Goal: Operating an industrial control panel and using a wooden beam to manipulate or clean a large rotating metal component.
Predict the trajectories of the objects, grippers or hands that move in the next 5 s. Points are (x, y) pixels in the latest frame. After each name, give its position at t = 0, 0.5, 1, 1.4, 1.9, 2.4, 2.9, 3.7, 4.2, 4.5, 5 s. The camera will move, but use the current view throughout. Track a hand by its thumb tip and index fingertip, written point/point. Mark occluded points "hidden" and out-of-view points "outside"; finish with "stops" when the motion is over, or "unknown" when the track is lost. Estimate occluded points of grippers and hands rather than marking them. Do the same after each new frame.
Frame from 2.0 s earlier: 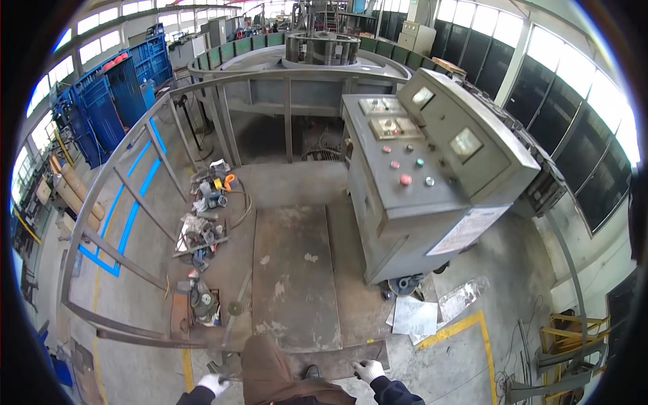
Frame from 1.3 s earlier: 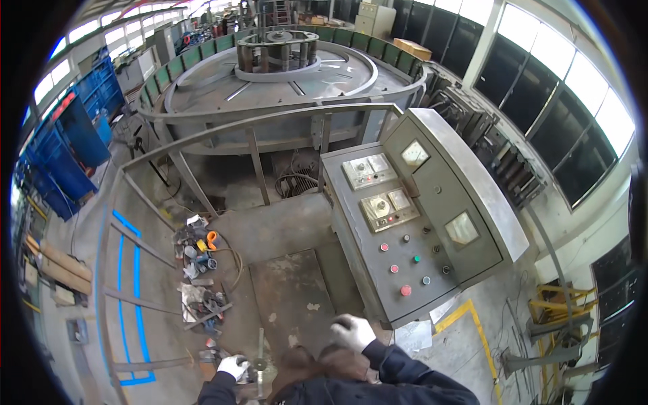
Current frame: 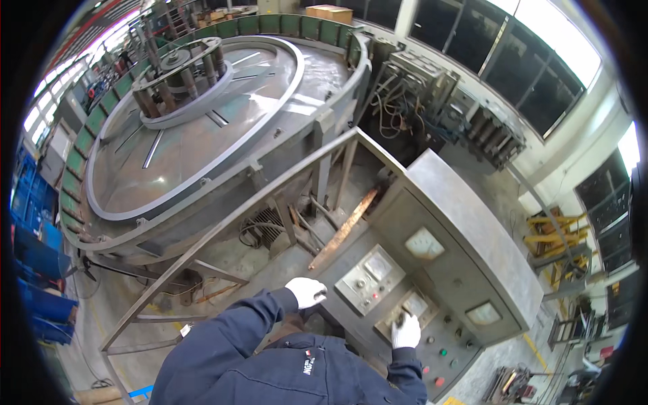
left hand: (325, 298)/(323, 294) (332, 287)/(333, 280) (271, 270)/(268, 261) (216, 260)/(211, 251) (192, 265)/(193, 262) (204, 270)/(205, 267) (226, 299)/(224, 295) (223, 297)/(223, 295) (224, 291)/(225, 288) (225, 282)/(227, 278) (299, 274)/(302, 268)
right hand: (394, 324)/(403, 316) (401, 329)/(407, 323) (399, 314)/(412, 304) (361, 302)/(366, 296) (301, 290)/(309, 284) (321, 311)/(335, 311) (344, 319)/(356, 317) (331, 301)/(341, 297) (332, 305)/(343, 302) (310, 313)/(321, 313) (394, 346)/(401, 346)

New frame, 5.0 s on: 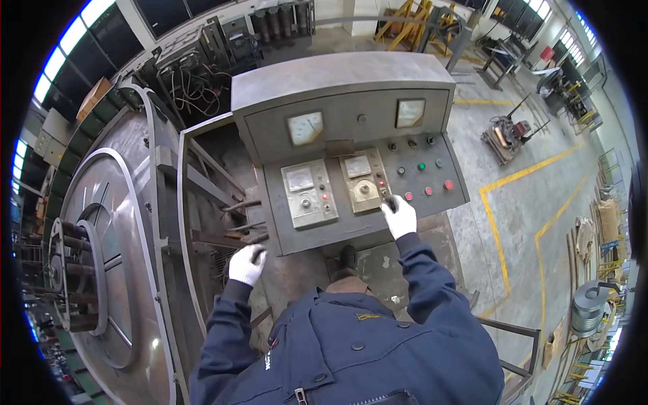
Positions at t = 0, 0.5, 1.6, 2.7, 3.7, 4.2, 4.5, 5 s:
left hand: (265, 253)/(262, 249) (303, 220)/(290, 206) (309, 220)/(297, 207) (313, 211)/(305, 207) (314, 207)/(310, 205) (314, 205)/(311, 205) (314, 207)/(309, 207) (305, 213)/(302, 210)
right hand: (384, 205)/(389, 199) (358, 200)/(361, 189) (430, 149)/(438, 148) (360, 196)/(362, 180) (371, 194)/(372, 185) (372, 192)/(372, 183) (369, 195)/(370, 187) (363, 193)/(365, 194)

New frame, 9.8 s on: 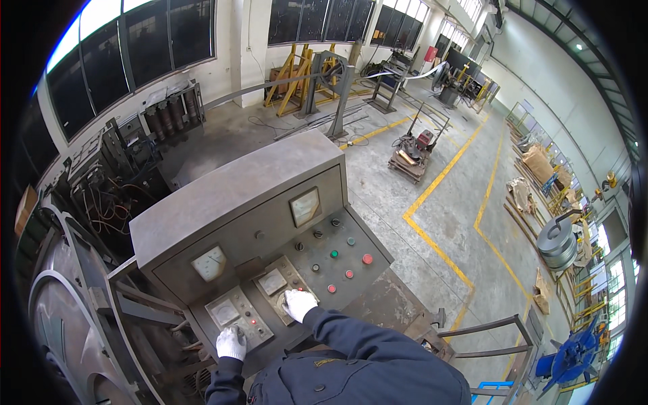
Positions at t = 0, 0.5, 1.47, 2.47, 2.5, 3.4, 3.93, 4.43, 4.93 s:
dark rotary knob on brass dial plate: (286, 300) (286, 300) (292, 297) stops
right hand: (284, 303)/(288, 298) (283, 304)/(288, 297) (290, 301)/(295, 293) stops

